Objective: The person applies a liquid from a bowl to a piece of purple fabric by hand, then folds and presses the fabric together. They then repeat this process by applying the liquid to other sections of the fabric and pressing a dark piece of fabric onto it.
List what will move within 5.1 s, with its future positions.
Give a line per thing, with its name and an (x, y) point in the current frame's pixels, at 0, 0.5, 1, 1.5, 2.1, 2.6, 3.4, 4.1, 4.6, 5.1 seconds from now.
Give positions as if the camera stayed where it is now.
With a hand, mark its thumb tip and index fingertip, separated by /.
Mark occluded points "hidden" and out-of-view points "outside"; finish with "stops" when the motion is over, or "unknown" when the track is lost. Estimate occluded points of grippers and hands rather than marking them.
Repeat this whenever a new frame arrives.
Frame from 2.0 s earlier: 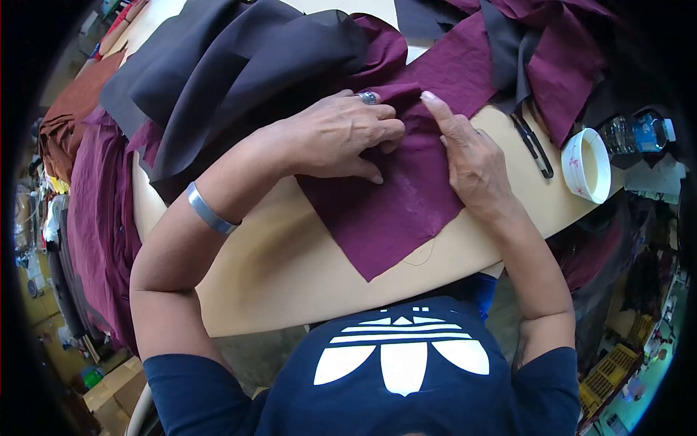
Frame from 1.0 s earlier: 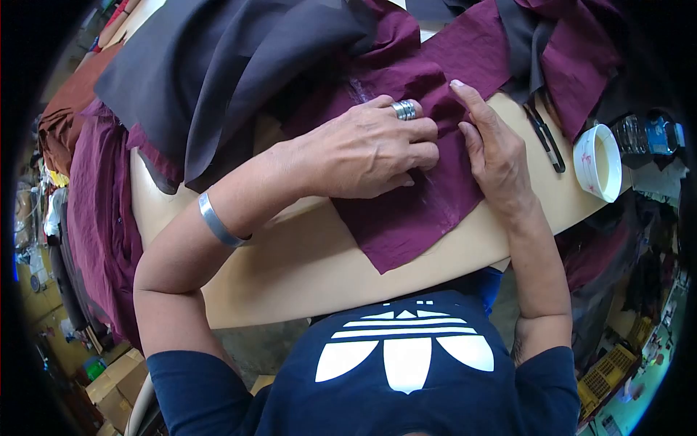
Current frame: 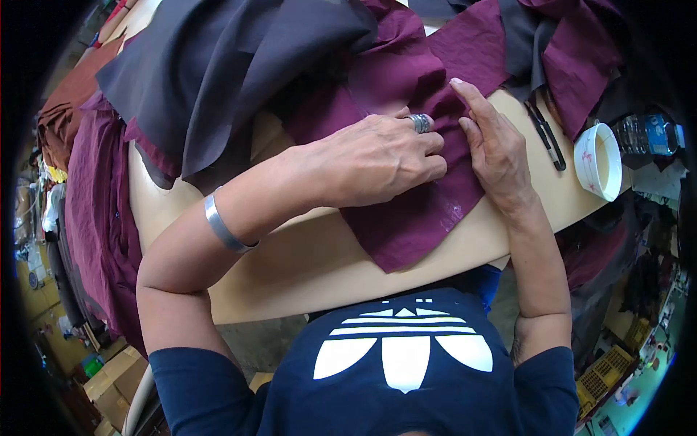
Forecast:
purple fabric piece: (408, 196) (396, 119) (393, 123) (389, 124) (402, 164) (411, 179) (414, 165) stops
left hand: (420, 179)/(420, 175) (414, 185)/(430, 188) (419, 203)/(432, 210) (421, 204)/(434, 207) (395, 150)/(404, 147) (390, 166)/(405, 160) (376, 147)/(394, 141) (382, 141)/(391, 137) (374, 138)/(376, 132) (368, 145)/(373, 143)
right hand: (462, 120)/(454, 78) (463, 138)/(457, 92) (462, 137)/(461, 90) (465, 139)/(471, 95) (462, 140)/(467, 94) (469, 153)/(466, 109) (486, 161)/(495, 118) (488, 171)/(491, 130) stops

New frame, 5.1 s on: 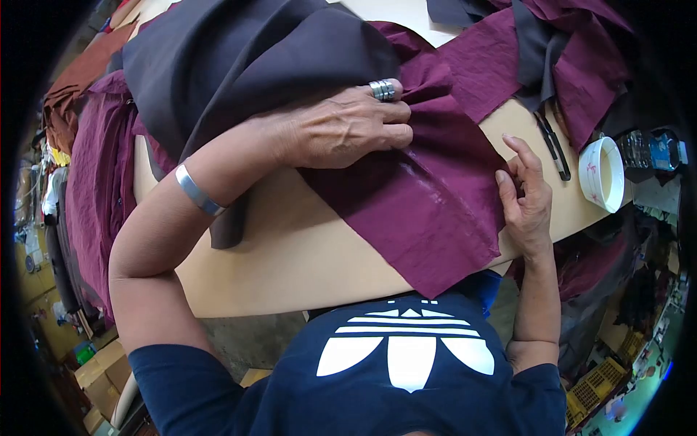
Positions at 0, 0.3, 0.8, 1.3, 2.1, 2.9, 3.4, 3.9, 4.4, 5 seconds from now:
purple fabric piece: (427, 169) (429, 171) (433, 170) (428, 169) (417, 168) (401, 154) (390, 160) (393, 163) (396, 160) (387, 164)
dark gray fabric piece: (251, 71) (251, 71) (251, 71) (251, 71) (238, 79) (196, 99) (192, 99) (199, 108) (200, 100) (194, 108)
left hand: (384, 144)/(389, 142) (387, 142)/(385, 141) (384, 143)/(384, 141) (375, 143)/(375, 141) (352, 132)/(356, 126) (310, 75)/(315, 60) (331, 127)/(330, 117) (330, 132)/(348, 126) (337, 130)/(349, 110) (334, 132)/(330, 93)
right hand: (499, 177)/(506, 137) (500, 176)/(504, 136) (509, 182)/(514, 142) (502, 173)/(502, 131) (498, 183)/(495, 144) (492, 169)/(491, 127) (428, 114)/(433, 52) (427, 117)/(424, 62) (427, 115)/(422, 62) (381, 94)/(334, 61)

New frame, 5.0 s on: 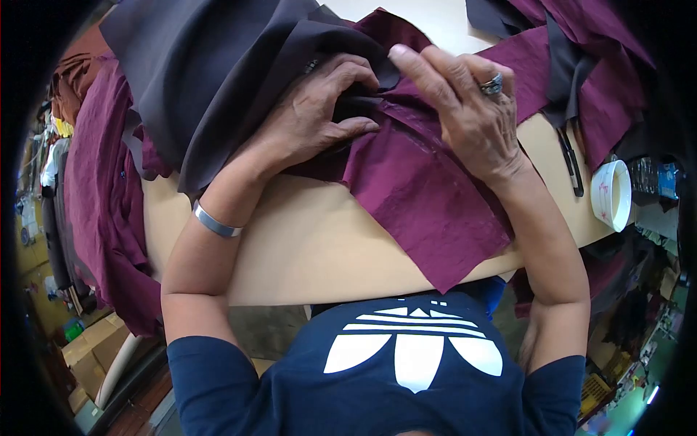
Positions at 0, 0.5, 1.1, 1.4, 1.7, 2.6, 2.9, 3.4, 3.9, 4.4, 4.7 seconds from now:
purple fabric piece: (425, 161) (415, 179) (414, 174) (417, 162) (418, 162) (413, 169) (413, 167) (411, 170) (414, 169) (415, 159) (420, 155)
dark gray fabric piece: (229, 74) (227, 74) (228, 79) (229, 79) (231, 77) (230, 73) (235, 70) (224, 69) (219, 66) (213, 62) (240, 81)
left hand: (371, 122)/(373, 81) (364, 121)/(359, 90) (367, 126)/(364, 89) (355, 117)/(354, 87) (324, 130)/(316, 98) (352, 117)/(343, 99) (351, 124)/(336, 103) (349, 117)/(338, 92) unknown
right hand: (427, 90)/(392, 49) (386, 103)/(350, 42) (394, 95)/(374, 48) (414, 98)/(401, 46) (407, 102)/(395, 42) (389, 101)/(388, 35) (382, 91)/(388, 28) (387, 100)/(390, 38) (378, 80)/(391, 38) (415, 83)/(420, 41) (459, 112)/(468, 54)

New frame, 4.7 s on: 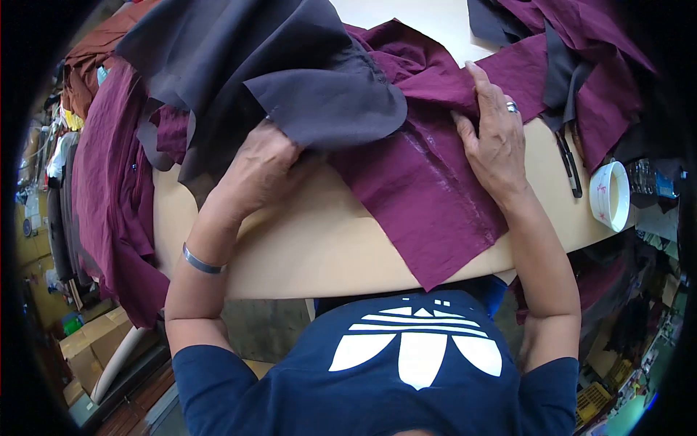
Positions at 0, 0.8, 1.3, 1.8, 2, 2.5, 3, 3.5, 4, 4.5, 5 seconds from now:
purple fabric piece: (425, 155) (424, 150) (450, 169) (437, 143) (441, 144) (444, 146) (439, 148) (440, 151) (448, 147) (447, 150) (453, 152)
left hand: (309, 157)/(320, 134) (373, 210)/(392, 198) (435, 174)/(458, 161) (447, 199)/(482, 189) (449, 205)/(483, 194) (452, 220)/(487, 210) (454, 218)/(494, 193) (455, 214)/(491, 197) (442, 193)/(471, 177) (435, 197)/(470, 183) (430, 189)/(462, 169)
right hand: (462, 115)/(469, 61) (434, 88)/(421, 39) (488, 136)/(491, 92) (500, 139)/(505, 94) (502, 140)/(505, 95) (499, 138)/(503, 95) (501, 144)/(507, 94) (501, 147)/(506, 95) (499, 144)/(499, 93) (494, 136)/(498, 86) (492, 132)/(481, 72)

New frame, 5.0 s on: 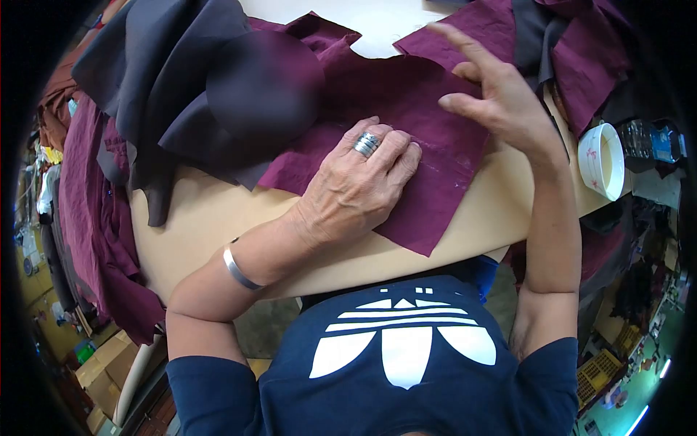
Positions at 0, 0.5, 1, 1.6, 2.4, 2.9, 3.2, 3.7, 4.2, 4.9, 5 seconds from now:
purple fabric piece: (408, 129) (399, 129) (399, 137) (396, 137) (398, 143) (398, 145) (392, 141) (381, 133) (373, 131) stops
left hand: (388, 174)/(420, 147) (391, 181)/(423, 158) (365, 160)/(392, 135) (354, 162)/(384, 132) (362, 166)/(385, 136) (353, 168)/(393, 137) (357, 154)/(375, 126) (341, 149)/(359, 121) (328, 142)/(341, 112) (320, 141)/(346, 110) (315, 137)/(326, 105)
right hand: (453, 101)/(431, 36) (435, 95)/(416, 33) (413, 83)/(384, 18) (417, 84)/(385, 26) (419, 135)/(392, 39) (418, 143)/(401, 48) (431, 133)/(410, 33) (376, 70)/(334, 10) (372, 73)/(330, 24) (349, 56)/(318, 7) (346, 55)/(313, 9)

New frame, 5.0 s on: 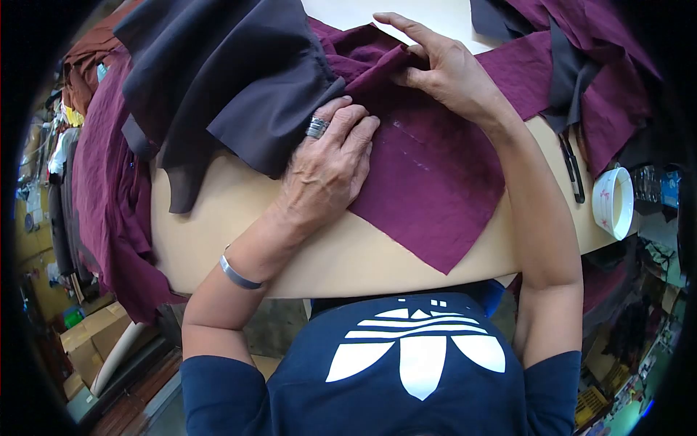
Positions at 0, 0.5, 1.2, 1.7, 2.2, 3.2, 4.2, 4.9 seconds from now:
purple fabric piece: (414, 147) (413, 147) (387, 155) (384, 159) (387, 159) (382, 153) (379, 154) (378, 158)
dark gray fabric piece: (231, 82) (231, 82) (231, 83) (212, 79) (213, 92) (212, 90) (201, 92) (202, 96)
left hand: (362, 146)/(380, 119) (354, 157)/(385, 131) (330, 115)/(339, 95) (348, 58)/(333, 40) (352, 54)/(340, 24) (293, 98)/(294, 61) (290, 93)/(302, 73) (292, 91)/(304, 71)
right hand: (402, 74)/(376, 22) (397, 70)/(373, 20) (400, 142)/(367, 118) (388, 147)/(344, 133) (388, 150)/(351, 133) (386, 148)/(364, 131) (388, 138)/(356, 125) (378, 144)/(355, 134)

